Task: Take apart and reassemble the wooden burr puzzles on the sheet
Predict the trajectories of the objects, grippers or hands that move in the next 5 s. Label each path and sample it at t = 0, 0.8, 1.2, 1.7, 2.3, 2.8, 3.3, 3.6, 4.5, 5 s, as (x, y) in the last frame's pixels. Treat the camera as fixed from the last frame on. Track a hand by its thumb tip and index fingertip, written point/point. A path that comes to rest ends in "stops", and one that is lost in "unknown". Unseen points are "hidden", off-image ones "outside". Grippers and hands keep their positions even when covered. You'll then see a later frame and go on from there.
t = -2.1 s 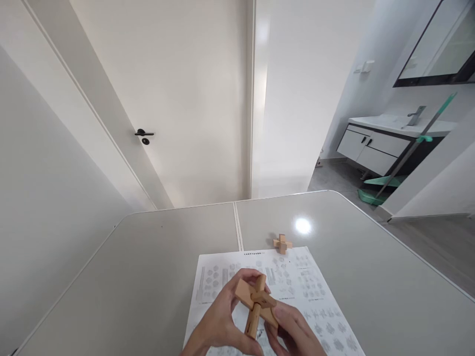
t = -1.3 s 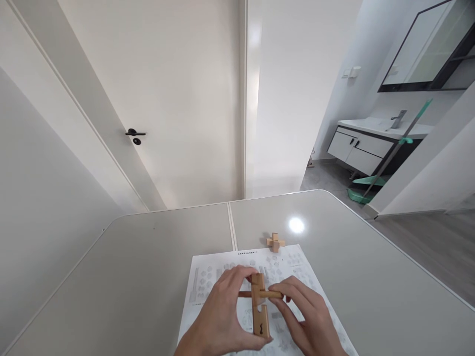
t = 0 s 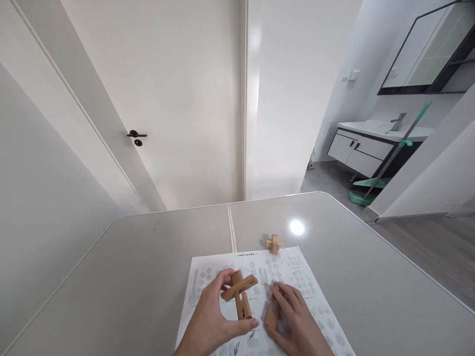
dark wooden slat with side notch: (272, 315) (277, 313) (277, 313) (277, 313) (277, 313) (282, 299) (261, 282) (226, 270) (210, 269) (210, 269)
dark wooden slat with cross notch: (242, 297) (264, 327) (266, 322) (258, 301) (267, 288) (260, 281) (253, 274) (221, 262) (201, 266) (201, 266)
dark wooden slat with closed slot: (239, 288) (261, 299) (269, 292) (284, 289) (287, 316) (287, 314) (263, 294) (229, 279) (221, 278) (216, 277)
light wooden notched block: (275, 244) (275, 244) (275, 244) (275, 244) (275, 244) (275, 244) (275, 244) (275, 244) (274, 241) (252, 275)
light wooden notched block: (280, 244) (280, 244) (280, 244) (280, 244) (280, 244) (280, 244) (280, 244) (280, 244) (278, 244) (256, 276)
light wooden block with marked end: (270, 244) (270, 244) (270, 244) (270, 244) (270, 244) (270, 244) (270, 244) (270, 244) (270, 244) (245, 276)
left hand: (251, 321)/(237, 273) outside/(260, 295) outside/(268, 288) (266, 303)/(271, 307) (267, 293)/(262, 295) (296, 333)/(277, 280) (261, 302)/(255, 268) (229, 283)/(224, 258) (235, 282)/(239, 275) (258, 286)/(252, 262)
right hand: (274, 322)/(269, 287) (275, 299)/(272, 301) (278, 294)/(275, 300) (297, 287)/(293, 286) (294, 297)/(290, 297) (299, 299)/(296, 293) (304, 300)/(301, 293) (305, 299)/(300, 295) (273, 246)/(277, 247) (262, 274)/(260, 281)

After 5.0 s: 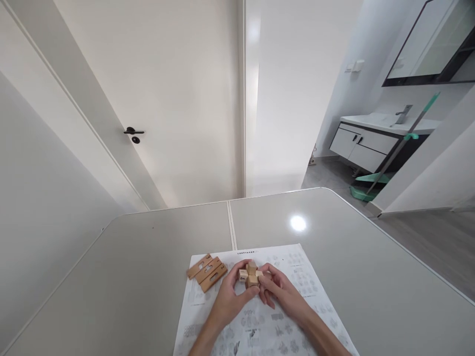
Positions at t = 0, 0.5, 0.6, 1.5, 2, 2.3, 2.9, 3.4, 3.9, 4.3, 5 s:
light wooden notched block: (252, 274) (258, 289) (259, 289) (258, 279) (258, 278) (268, 267) (265, 270) stops
light wooden notched block: (256, 275) (264, 288) (265, 288) (260, 272) (251, 272) (240, 267) (254, 281) (255, 284) (254, 290) (249, 298) (273, 276)
light wooden block with marked end: (244, 275) (251, 286) (251, 287) (249, 274) (241, 271) (236, 274) (246, 285) (246, 276) (246, 275) (242, 276) (248, 271)
left hand: (258, 286)/(252, 261) (265, 308)/(262, 274) (266, 308)/(261, 273) (255, 282)/(255, 261) (244, 271)/(251, 262) (233, 263)/(242, 261) (244, 270)/(254, 270) (250, 275)/(257, 275) (251, 276)/(252, 271) (250, 274)/(243, 275) (249, 273)/(246, 256)
right hand: (262, 273)/(259, 280) (258, 300)/(257, 302) (258, 299)/(256, 294) (254, 292)/(254, 264) (257, 291)/(256, 267) (264, 279)/(270, 259) (263, 287)/(258, 272) (260, 291)/(261, 288) (256, 298)/(253, 298) (255, 304)/(249, 307) (279, 260)/(276, 269)

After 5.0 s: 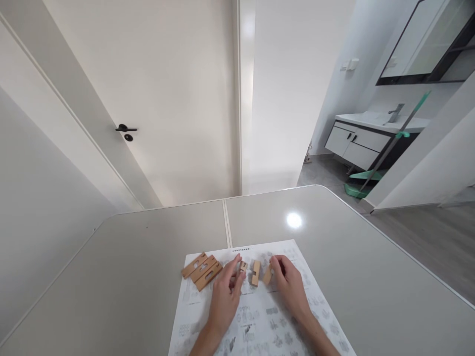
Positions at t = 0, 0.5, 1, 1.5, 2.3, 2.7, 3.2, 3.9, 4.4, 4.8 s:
dark wooden slat with cross notch: (194, 265) (194, 265) (194, 265) (194, 265) (194, 265) (194, 265) (197, 265) (200, 261) (202, 260) (204, 258)
light wooden notched block: (255, 273) (256, 273) (245, 276) (221, 295) (209, 299) stops
light wooden notched block: (268, 275) (262, 276) (250, 280) (225, 303) (211, 307) stops
light wooden block with marked end: (243, 270) (251, 272) (241, 272) (218, 289) (206, 293) stops
left hand: (243, 273)/(241, 256) (251, 285)/(253, 264) (247, 284)/(244, 260) (221, 303)/(220, 277) (183, 261)/(183, 258) (184, 264)/(184, 262) (189, 266)/(189, 261) (191, 265)/(189, 261) (207, 274)/(205, 256) (206, 278)/(206, 258)
right hand: (274, 259)/(271, 268) (267, 263)/(263, 267) (260, 271)/(253, 272) (261, 271)/(256, 272) stops

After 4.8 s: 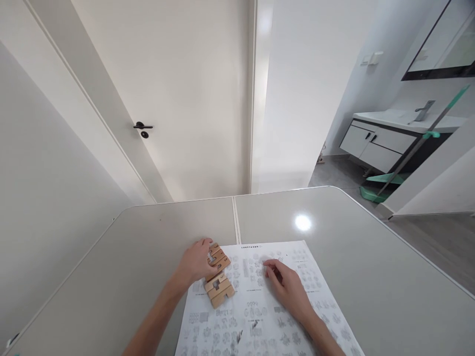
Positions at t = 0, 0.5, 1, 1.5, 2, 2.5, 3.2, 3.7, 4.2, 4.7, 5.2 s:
dark wooden slat with side notch: (217, 257) (216, 257) (216, 256) (218, 253) (231, 249) (243, 250) (262, 267) (258, 268) (240, 287) (239, 256) (239, 247)
dark wooden slat with cross notch: (214, 249) (213, 250) (213, 250) (215, 247) (228, 243) (241, 246) (257, 286) stops
dark wooden slat with closed slot: (221, 265) (221, 265) (220, 264) (223, 261) (235, 257) (243, 255) (272, 258) (282, 261) (279, 264) (283, 260) (277, 257)
left hand: (215, 269)/(215, 250) (215, 268)/(215, 246) (215, 267)/(216, 251) (218, 264)/(218, 248) (233, 260)/(232, 248) (243, 252)/(240, 256) (271, 259)/(265, 264) (259, 249)/(265, 260) (239, 267)/(244, 275) (238, 242)/(246, 245) (242, 251)/(245, 262)
right hand: (269, 268)/(264, 269) (270, 268)/(265, 270) (269, 267)/(265, 270) (269, 267)/(265, 270) (269, 267)/(265, 269) (269, 267)/(265, 269) (273, 262)/(272, 265) (282, 255)/(282, 268) (280, 257)/(281, 270) (284, 253)/(282, 265) (279, 255)/(273, 261)

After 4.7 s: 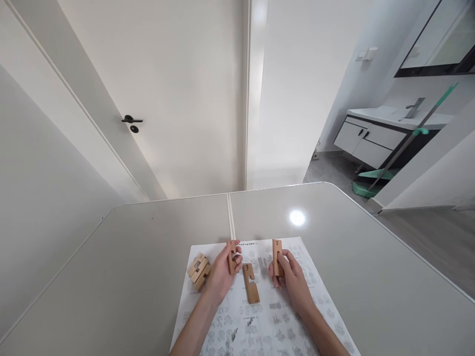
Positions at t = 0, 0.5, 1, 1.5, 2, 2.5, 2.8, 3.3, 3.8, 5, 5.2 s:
dark wooden slat with side notch: (232, 257) (232, 246) (243, 256) stops
dark wooden slat with cross notch: (251, 283) (251, 283) (251, 283) (261, 277) (260, 267) (258, 265) (256, 264) (260, 262) (260, 263) (255, 259) (232, 247)
dark wooden slat with closed slot: (278, 258) (271, 255) (271, 254) (277, 252) (268, 251) (264, 254) (262, 255) (258, 258) (255, 262) (252, 261) (232, 250)
left hand: (232, 241)/(240, 243) (236, 250)/(239, 261) (244, 260)/(246, 259) (261, 281)/(262, 284) (257, 266)/(262, 277) (254, 265)/(259, 275) (255, 266)/(259, 275) (254, 266)/(258, 274) (257, 268)/(264, 267) (249, 263)/(253, 272) (232, 254)/(234, 267)
right hand: (279, 251)/(277, 263) (274, 253)/(268, 259) (274, 253)/(269, 260) (282, 249)/(278, 263) (277, 255)/(263, 245) (271, 259)/(260, 248) (267, 261)/(256, 257) (263, 266)/(262, 278) (260, 272)/(249, 267) (266, 266)/(251, 263) (264, 267)/(256, 258)

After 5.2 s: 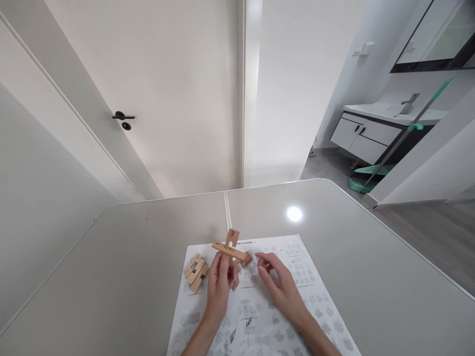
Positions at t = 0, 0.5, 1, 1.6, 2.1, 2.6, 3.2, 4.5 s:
dark wooden slat with side notch: (244, 261) (242, 265) (266, 247) (257, 261) (254, 263) (250, 267) (252, 274) (283, 241)
dark wooden slat with cross notch: (229, 248) (229, 247) (238, 250) (248, 254) (250, 256) (252, 262) (258, 274) (283, 246)
dark wooden slat with closed slot: (229, 251) (228, 251) (238, 252) (242, 255) (243, 259) (258, 268) (262, 273) (281, 242)
left hand: (228, 255)/(232, 268) (227, 254)/(229, 267) (238, 257)/(244, 266) (248, 262)/(250, 275) (249, 266)/(250, 278) (253, 275)/(253, 290) (260, 288)/(264, 302) (253, 268)/(257, 287)
right hand: (262, 267)/(254, 258) (252, 274)/(243, 264) (271, 255)/(268, 256) (268, 260)/(258, 260) (267, 261)/(258, 261) (265, 263)/(261, 268) (265, 264)/(260, 270) (290, 248)/(286, 249)

